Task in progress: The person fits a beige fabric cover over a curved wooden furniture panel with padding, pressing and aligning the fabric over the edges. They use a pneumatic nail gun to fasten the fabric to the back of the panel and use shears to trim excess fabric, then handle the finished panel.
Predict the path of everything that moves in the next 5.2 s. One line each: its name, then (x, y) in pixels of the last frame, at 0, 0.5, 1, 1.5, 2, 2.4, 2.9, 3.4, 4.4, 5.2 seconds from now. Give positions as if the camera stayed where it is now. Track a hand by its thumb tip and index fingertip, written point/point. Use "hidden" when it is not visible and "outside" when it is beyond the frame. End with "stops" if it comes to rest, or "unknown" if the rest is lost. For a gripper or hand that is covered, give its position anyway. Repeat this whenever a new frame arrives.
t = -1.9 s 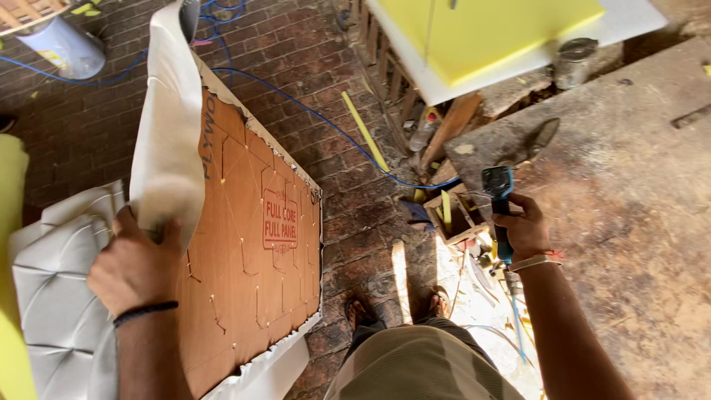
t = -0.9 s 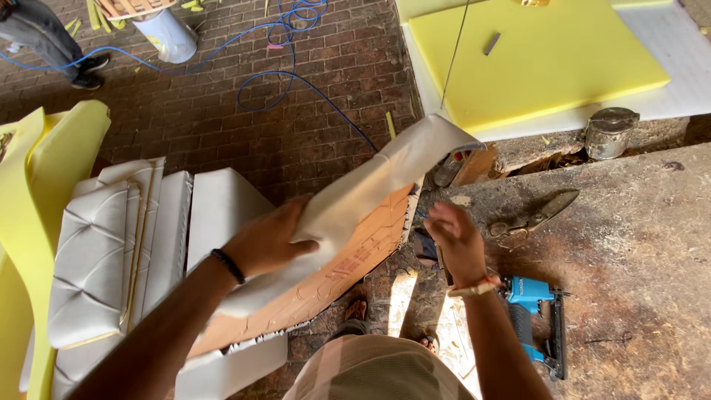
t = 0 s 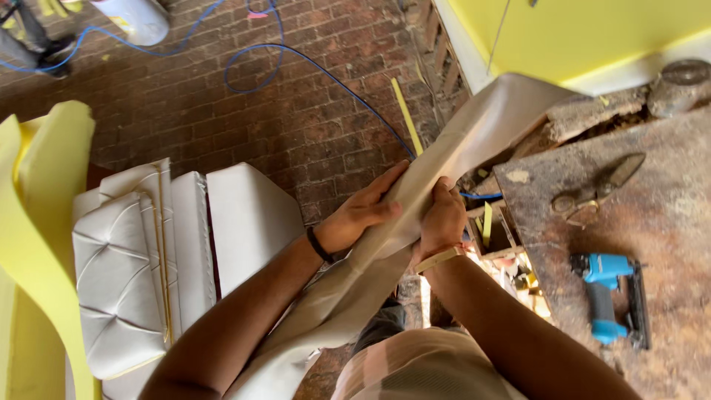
plywood panel with beige tufted cover: (394, 233) (437, 256) (437, 244) (362, 261) (379, 248) (383, 231) (381, 233) (362, 236) (355, 233) (340, 240)
blue pneumatic nail gun: (613, 294) (613, 294) (613, 294) (613, 294) (620, 291) (565, 254) (476, 192) (449, 210) (479, 239) (561, 306)
left hand: (402, 210)/(408, 165) (448, 243)/(458, 188) (452, 241)/(446, 191) (418, 181)/(438, 142) (383, 177)/(414, 131) (388, 176)/(405, 117) (390, 174)/(398, 122) (380, 198)/(371, 132) (333, 240)/(316, 206) (241, 346)/(201, 309)
right hand: (447, 179)/(427, 173) (495, 220)/(483, 204) (489, 205)/(470, 196) (436, 158)/(423, 159) (575, 289)/(620, 272) (536, 241)/(540, 238) (451, 192)/(455, 177) (427, 214)/(430, 201) (456, 242)/(469, 234) (465, 262)/(465, 253)

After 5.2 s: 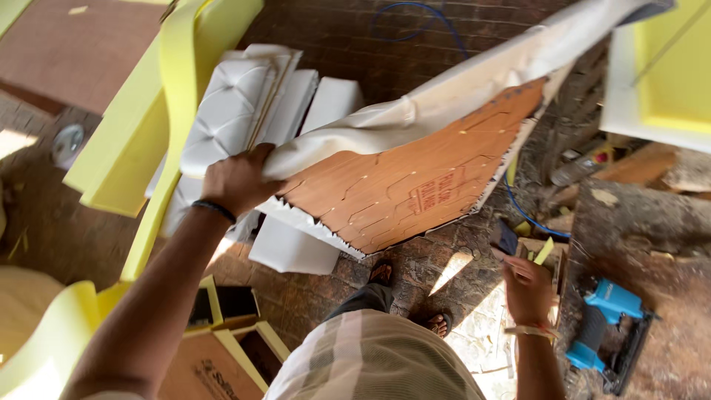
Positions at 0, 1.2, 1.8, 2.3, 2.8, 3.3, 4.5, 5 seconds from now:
plywood panel with beige tufted cover: (405, 161) (398, 256) (403, 264) (370, 241) (371, 248) (364, 233) (449, 319) (411, 229)
left hand: (288, 191)/(277, 147) (343, 308)/(372, 268) (349, 334)/(387, 279) (370, 291)/(358, 291) (342, 279)/(347, 260) (299, 307)/(328, 283) (339, 301)/(365, 297) (330, 258)/(348, 210)
right hand: (501, 262)/(507, 257) (404, 308)/(416, 294) (364, 338)/(388, 345) (334, 297)/(343, 285) (353, 293)/(364, 282) (366, 313)/(377, 302) outside (374, 280)/(371, 266)

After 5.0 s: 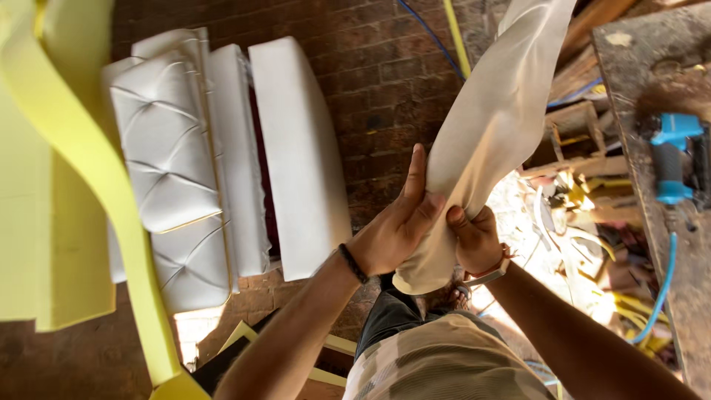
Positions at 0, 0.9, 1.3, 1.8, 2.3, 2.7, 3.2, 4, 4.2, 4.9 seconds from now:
plywood panel with beige tufted cover: (489, 133) (482, 128) (510, 127) (568, 156) (547, 139) (535, 126) (547, 121) (497, 114) (478, 100) (481, 132)
left hand: (442, 202)/(410, 149) (459, 212)/(409, 163) (476, 227)/(447, 162) (539, 260)/(528, 189) (493, 269)/(500, 244) (507, 279)/(497, 275) (523, 289)/(495, 301) (429, 254)/(428, 250) (387, 164)/(382, 126) (409, 187)/(403, 139)
right hand: (458, 211)/(442, 201) (470, 188)/(449, 183) (483, 198)/(462, 194) (576, 168)/(539, 160) (541, 156)/(507, 150) (538, 169)/(506, 151) (536, 166)/(497, 174) (459, 177)/(464, 158) (444, 172)/(449, 154) (429, 190)/(425, 207)

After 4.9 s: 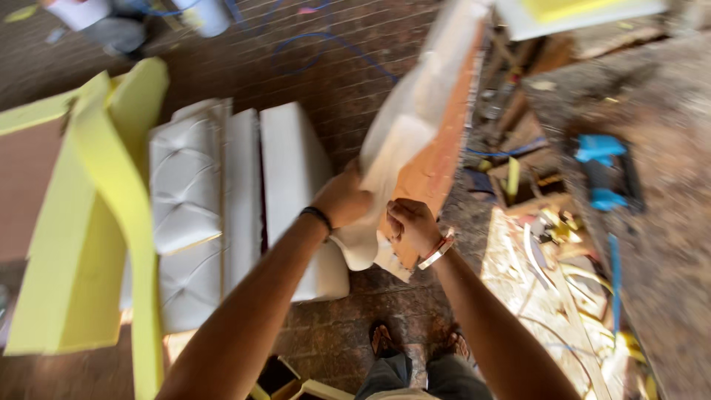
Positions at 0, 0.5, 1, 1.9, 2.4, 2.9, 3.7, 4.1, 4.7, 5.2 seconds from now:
plywood panel with beige tufted cover: (420, 150) (422, 144) (433, 126) (449, 125) (459, 121) (505, 142) (486, 151) (468, 158) (443, 149) (447, 131)
blue pneumatic nail gun: (605, 172) (611, 158) (523, 179) (463, 187) (614, 173) (634, 196) stops
left hand: (367, 195)/(363, 160) (355, 198)/(351, 167) (366, 191)/(357, 165) (377, 197)/(363, 165) (415, 198)/(390, 154) (507, 215)/(467, 154) (589, 146)/(591, 81) (461, 172)/(453, 145) (449, 135)/(444, 96) (411, 135)/(413, 80)
right hand: (390, 203)/(389, 219) (578, 167)/(619, 135) (504, 188)/(507, 182) (455, 203)/(455, 191) (573, 178)/(606, 148) (531, 117)/(506, 119) (516, 162)/(500, 167) (502, 169)/(486, 175) (464, 122)/(446, 139) (514, 167)/(533, 153)

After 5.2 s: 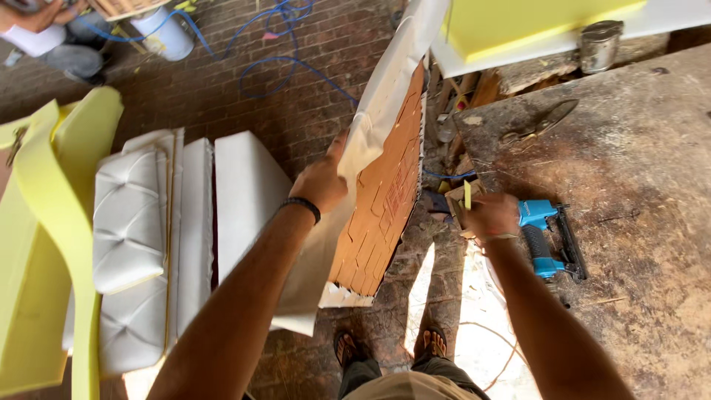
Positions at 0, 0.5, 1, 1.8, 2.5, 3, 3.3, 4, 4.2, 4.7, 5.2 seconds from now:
plywood panel with beige tufted cover: (372, 178) (373, 191) (371, 181) (370, 186) (359, 183) (365, 195) (361, 196) (370, 196) (376, 174) (382, 153) (343, 163)
blue pneumatic nail gun: (549, 237) (539, 218) (424, 158) (396, 176) (375, 217) (367, 246) (366, 246) (487, 243) (552, 250) (542, 235) (542, 235)
large metal shears: (539, 123) (539, 123) (539, 123) (539, 123) (539, 123) (539, 123) (539, 123) (539, 123) (539, 123) (539, 123) (510, 125)
left hand: (338, 182)/(338, 130) (336, 180)/(334, 128) (340, 176)/(336, 129) (336, 176)/(332, 126) (317, 232)/(307, 173) (330, 282)/(306, 198) (328, 283)/(303, 199) (365, 187)/(360, 125) (366, 165)/(357, 108) (361, 138)/(339, 93) (302, 168)/(287, 159)
right hand: (442, 209)/(459, 196) (514, 222)/(532, 215) (411, 172)/(412, 165) (389, 193)/(386, 182) (377, 228)/(379, 215) (370, 263)/(373, 246) (373, 263)/(375, 247) (479, 264)/(499, 236) (527, 256)/(545, 237) (505, 138)/(522, 126) (491, 147)/(490, 143)

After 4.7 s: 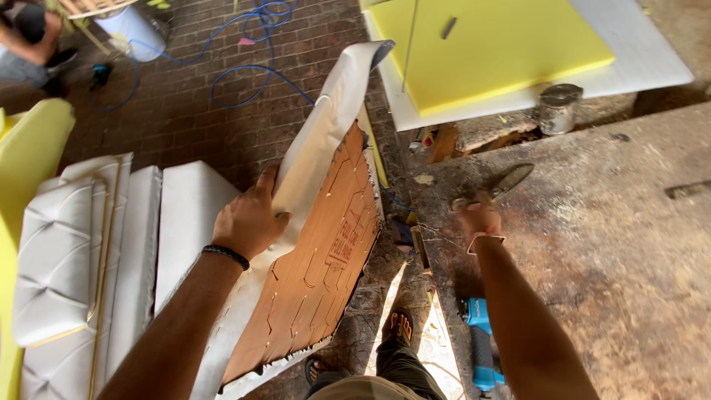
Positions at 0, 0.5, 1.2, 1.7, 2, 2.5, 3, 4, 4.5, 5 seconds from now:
plywood panel with beige tufted cover: (311, 233) (270, 241) (160, 254) (129, 232) (113, 217) (93, 213) (108, 217) (101, 199) (107, 211) (107, 206)
large metal shears: (497, 187) (460, 196) (270, 204) (196, 162) (191, 122) (165, 133) (139, 144) (128, 156) (118, 157) (116, 156)
left hand: (288, 218)/(266, 166) (218, 253)/(204, 238) (112, 255)/(101, 244) (87, 205)/(77, 208) (65, 209)/(40, 208) (100, 115)/(75, 109) (52, 137)/(55, 123) (66, 120)/(68, 107) (59, 120)/(56, 110) (59, 120)/(57, 111)
right hand: (458, 202)/(477, 189) (446, 207)/(446, 201) (299, 227)/(299, 225) (239, 199)/(241, 190) (222, 159)/(237, 164) (205, 162)/(222, 166) (174, 167)/(192, 179) (159, 187)/(177, 196) (144, 193)/(165, 200) (143, 194)/(163, 201)

